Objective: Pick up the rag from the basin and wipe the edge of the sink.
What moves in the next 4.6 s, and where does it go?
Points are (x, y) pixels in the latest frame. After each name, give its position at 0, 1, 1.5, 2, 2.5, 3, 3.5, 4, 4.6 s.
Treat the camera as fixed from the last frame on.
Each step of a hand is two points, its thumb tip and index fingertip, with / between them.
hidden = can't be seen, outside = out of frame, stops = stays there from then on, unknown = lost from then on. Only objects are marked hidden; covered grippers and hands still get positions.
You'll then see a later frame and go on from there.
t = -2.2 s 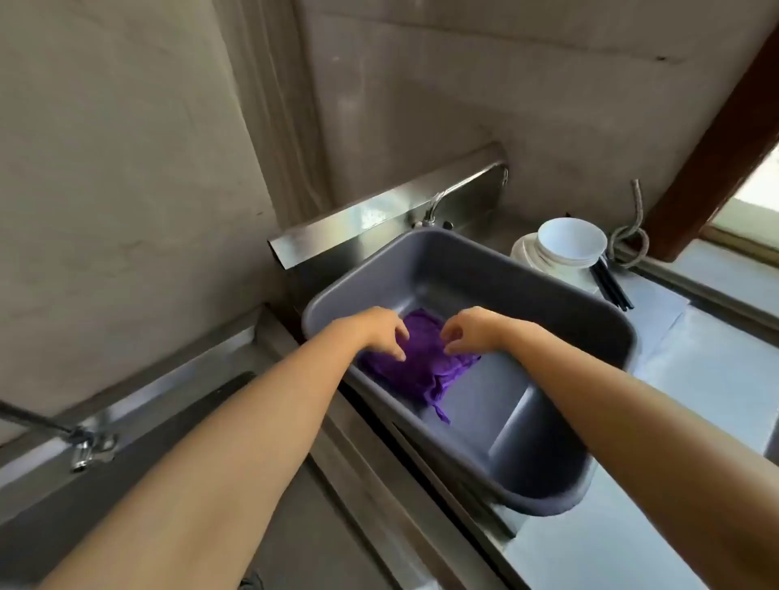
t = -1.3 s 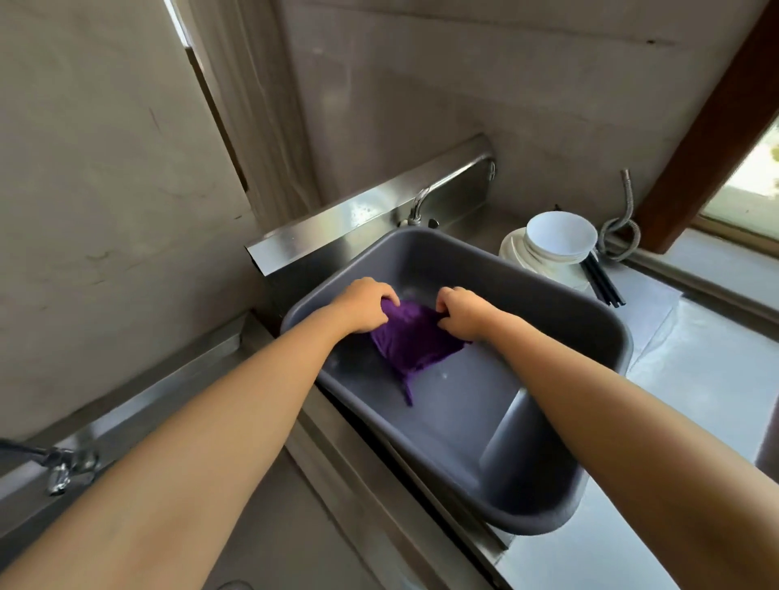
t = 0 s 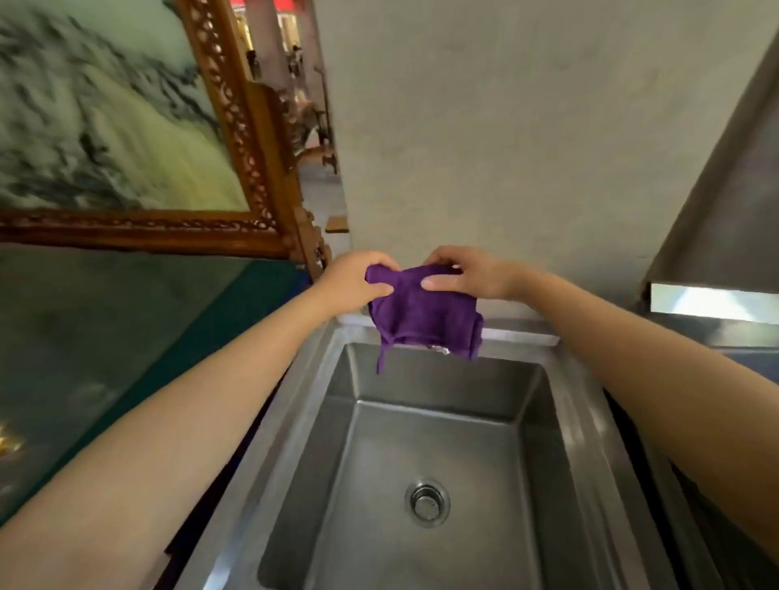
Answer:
purple rag: (424, 313) (301, 383) (325, 343) (328, 349) (333, 348) (384, 347) (388, 343) (346, 341) (346, 317)
left hand: (390, 289)/(398, 272) (292, 386)/(290, 369) (313, 343)/(309, 344) (311, 349)/(309, 342) (316, 356)/(304, 343) (319, 358)/(304, 342) stops
right hand: (421, 284)/(422, 276) (318, 368)/(320, 353) (337, 329)/(345, 316) (327, 343)/(339, 325) (329, 340)/(342, 321) (383, 342)/(397, 332) (381, 334)/(399, 323) (333, 340)/(336, 326) (332, 302)/(337, 297)

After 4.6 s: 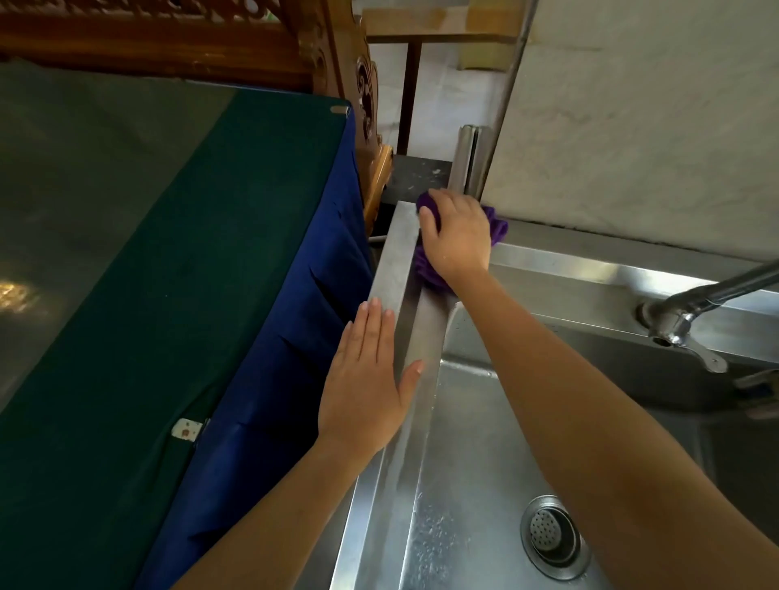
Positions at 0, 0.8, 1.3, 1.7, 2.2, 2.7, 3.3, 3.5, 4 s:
purple rag: (453, 237) (427, 303) (390, 472) outside (366, 553) (410, 352) (390, 393) (374, 448) outside
left hand: (419, 356)/(383, 307) (395, 433)/(359, 383) outside/(317, 531) outside outside outside/(333, 523) outside/(334, 521) outside/(333, 537) outside
right hand: (429, 204)/(434, 189) (406, 291)/(409, 254) (360, 474)/(362, 409) outside (336, 550)/(330, 492) (383, 335)/(377, 303) (364, 387)/(348, 355) (347, 448)/(330, 412) outside/(281, 577)

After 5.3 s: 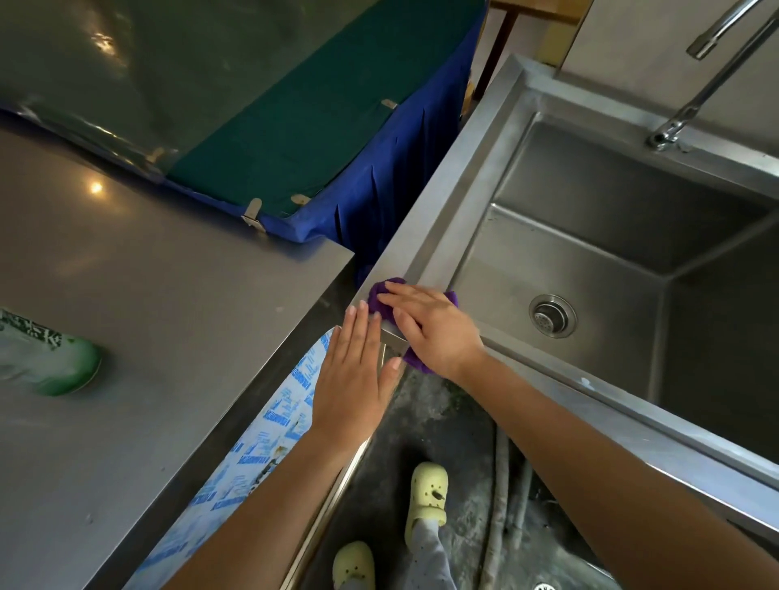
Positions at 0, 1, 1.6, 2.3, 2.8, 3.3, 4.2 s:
purple rag: (408, 316) (472, 347) (541, 382) (541, 380) (608, 413) (733, 481) outside
left hand: (397, 350)/(373, 312) (418, 354)/(396, 307) (449, 343)/(426, 306) (449, 345)/(428, 305) (542, 381)/(518, 342) (662, 447)/(620, 408) outside
right hand: (398, 307)/(381, 297) (457, 330)/(451, 317) (528, 366)/(523, 357) (527, 362)/(516, 344) (594, 396)/(584, 386) (724, 455)/(711, 450) outside

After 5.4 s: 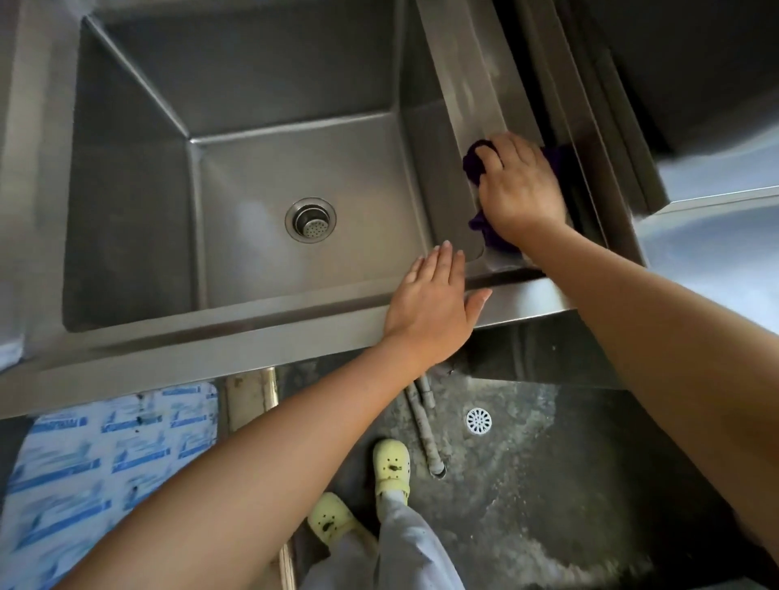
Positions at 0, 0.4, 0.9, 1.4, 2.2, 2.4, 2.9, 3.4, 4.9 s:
purple rag: (505, 189) (498, 193) (501, 177) (491, 140) (467, 35) (461, 22) outside outside outside
left hand: (483, 283)/(456, 242) (483, 283)/(460, 239) (501, 207)/(501, 158) (490, 157)/(496, 119) (460, 43)/(461, 11) (453, 34)/(458, 2) outside outside (316, 7)/outside
right hand: (488, 176)/(488, 153) (480, 180)/(482, 156) (524, 178)/(529, 140) (507, 143)/(524, 102) (474, 74)/(497, 33) (467, 63)/(493, 3) (448, 17)/outside outside outside

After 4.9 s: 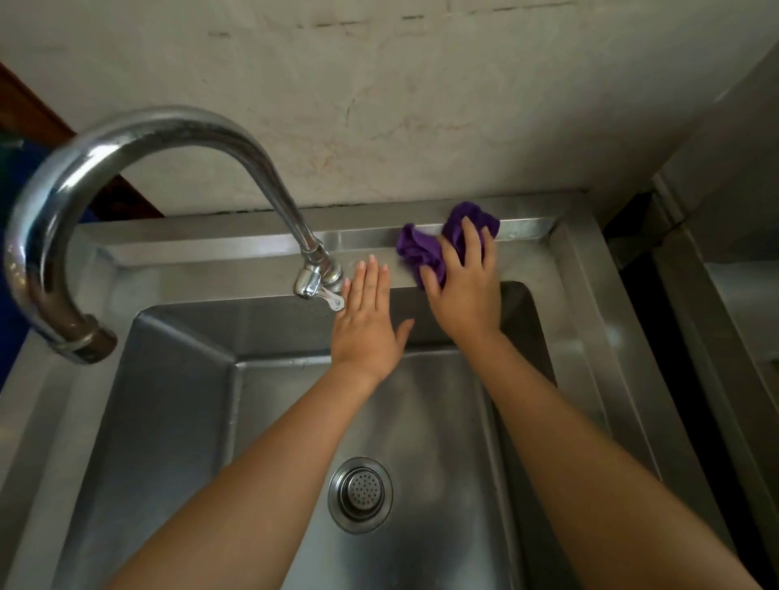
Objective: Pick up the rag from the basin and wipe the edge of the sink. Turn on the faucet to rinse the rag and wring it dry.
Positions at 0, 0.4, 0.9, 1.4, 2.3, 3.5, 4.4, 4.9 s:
purple rag: (447, 243) (422, 238) (397, 261) (403, 257) (453, 252) (487, 381) (301, 419) (251, 418)
left hand: (410, 313)/(379, 259) (381, 352)/(369, 301) (322, 329)/(293, 279) (321, 336)/(294, 284) (314, 330)/(280, 275) (307, 328)/(278, 278) (275, 423)/(284, 391) (245, 432)/(243, 401)
right hand: (426, 265)/(443, 235) (417, 249)/(434, 227) (388, 274)/(382, 253) (388, 281)/(388, 255) (444, 272)/(446, 247) (489, 381)/(501, 368) (317, 405)/(323, 383) (327, 285)/(346, 303)

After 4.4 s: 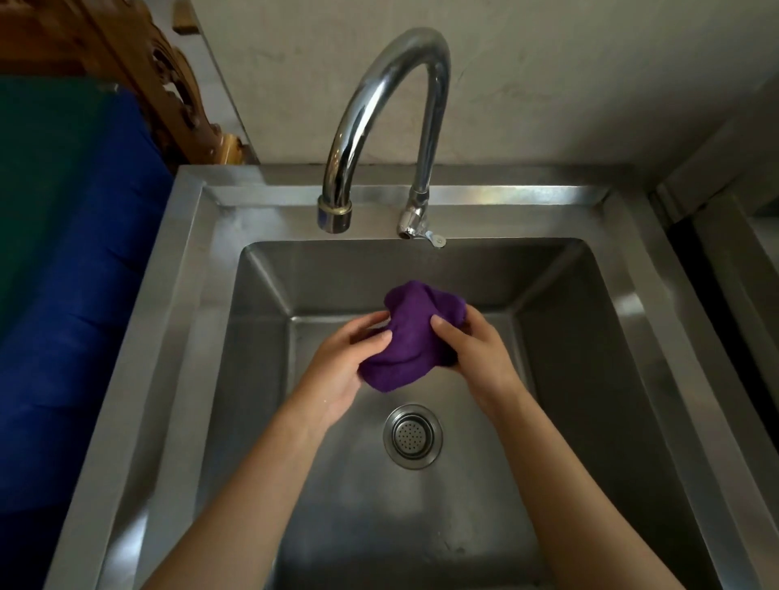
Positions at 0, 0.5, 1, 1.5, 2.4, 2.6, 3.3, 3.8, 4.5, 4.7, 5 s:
purple rag: (413, 335) (363, 335) (344, 321) (341, 309) (341, 308) (349, 306) (353, 299) (366, 322) (361, 331) (374, 326) (363, 301)
small chrome faucet handle: (433, 238) (433, 238) (415, 231) (415, 231) (415, 231) (415, 231) (428, 232) stops
left hand: (392, 336)/(395, 312) (359, 346)/(356, 320) (340, 332)/(332, 307) (339, 321)/(330, 294) (339, 321)/(329, 293) (345, 319)/(335, 291) (353, 314)/(341, 270) (311, 256)/(314, 244) (348, 260)/(372, 287) (357, 274)/(381, 286) (340, 284)/(340, 277)
right hand: (429, 321)/(430, 305) (437, 220)/(438, 244) (395, 209)/(418, 244) (396, 217)/(416, 233) (398, 223)/(410, 233) (398, 221)/(409, 233) (367, 290)/(378, 290) (351, 288)/(339, 280) (347, 266)/(357, 293) (369, 247)/(377, 285) (390, 255)/(388, 261)

